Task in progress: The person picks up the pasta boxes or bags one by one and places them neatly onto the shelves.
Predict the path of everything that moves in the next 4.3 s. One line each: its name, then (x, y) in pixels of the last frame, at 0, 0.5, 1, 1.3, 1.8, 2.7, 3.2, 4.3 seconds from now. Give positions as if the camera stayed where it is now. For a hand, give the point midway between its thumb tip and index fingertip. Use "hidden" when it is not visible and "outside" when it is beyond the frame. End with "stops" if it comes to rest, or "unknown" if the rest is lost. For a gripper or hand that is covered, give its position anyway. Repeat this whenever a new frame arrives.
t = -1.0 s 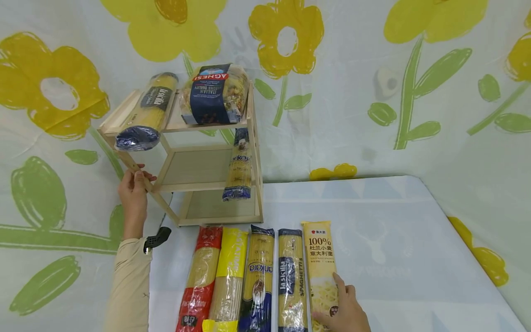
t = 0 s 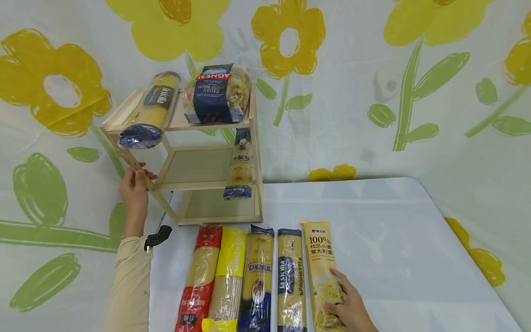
cream-yellow 100% durum pasta bag: (324, 275) (327, 267) (328, 261) (323, 259) (311, 257) (261, 243) (233, 226) (212, 168)
right hand: (325, 288) (326, 283) (329, 273) (327, 274) (316, 273) (269, 259) (239, 237) (205, 172)

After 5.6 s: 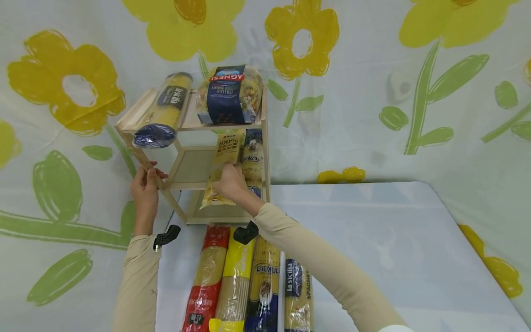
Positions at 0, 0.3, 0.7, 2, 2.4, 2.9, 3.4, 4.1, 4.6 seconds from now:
right hand: (217, 182) (214, 176) (226, 181) (288, 243) (297, 262) (304, 284) (300, 294) (304, 293) (304, 289)

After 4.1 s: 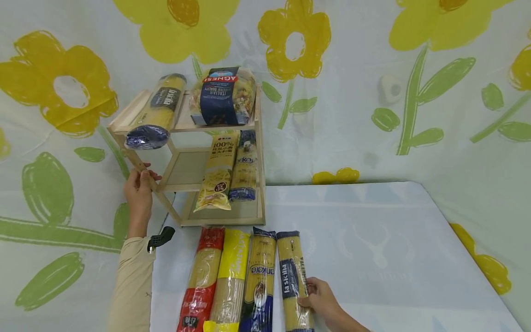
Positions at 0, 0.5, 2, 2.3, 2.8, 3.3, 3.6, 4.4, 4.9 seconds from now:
La Sicilia spaghetti bag with navy label: (294, 281) (293, 278) (286, 260) (281, 258) (273, 259) (240, 226) (222, 198) (192, 170) (191, 172)
right hand: (299, 293) (298, 289) (297, 265) (293, 260) (288, 260) (251, 224) (228, 198) (194, 163) (194, 171)

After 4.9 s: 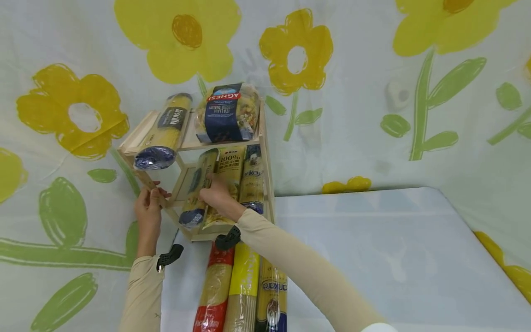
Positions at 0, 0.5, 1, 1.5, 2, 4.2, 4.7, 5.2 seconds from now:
left hand: (155, 185) (156, 185) (155, 185) (152, 192) (165, 229) (265, 326) unknown
right hand: (202, 186) (195, 190) (202, 187) (248, 180) (258, 162) stops

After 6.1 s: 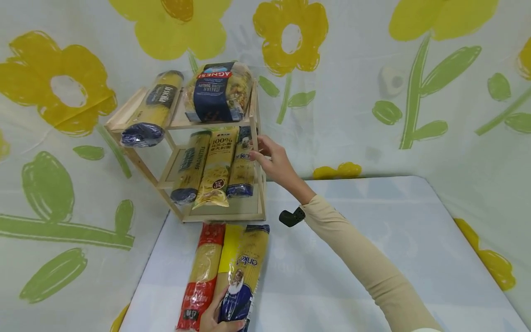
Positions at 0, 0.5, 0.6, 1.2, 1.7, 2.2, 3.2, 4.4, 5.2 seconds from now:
blue and gold Ankara spaghetti bag: (245, 274) (231, 257) (232, 252) (238, 225) (244, 208) (251, 203) stops
bright yellow and clear spaghetti bag: (227, 258) (227, 258) (227, 258) (227, 258) (227, 258) (227, 258) (227, 258) (227, 258) (231, 273)
left hand: (235, 303) (221, 288) (221, 282) (231, 242) (240, 223) (246, 219) (237, 231) (231, 282) (229, 300)

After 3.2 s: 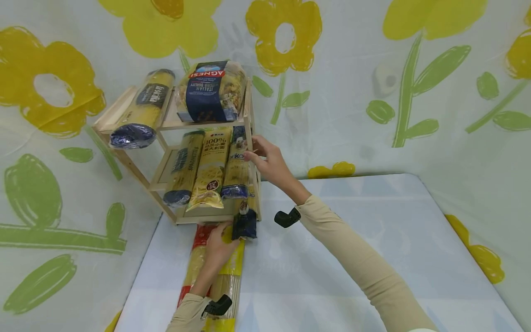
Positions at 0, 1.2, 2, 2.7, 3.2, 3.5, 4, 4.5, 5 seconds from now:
bright yellow and clear spaghetti bag: (230, 277) (230, 277) (227, 277) (220, 276) (211, 282) (201, 280) (200, 262) (203, 239) (206, 222)
left hand: (232, 233) (227, 284) (225, 302) (211, 301) (202, 308) (192, 305) (192, 283) (194, 255) (198, 232)

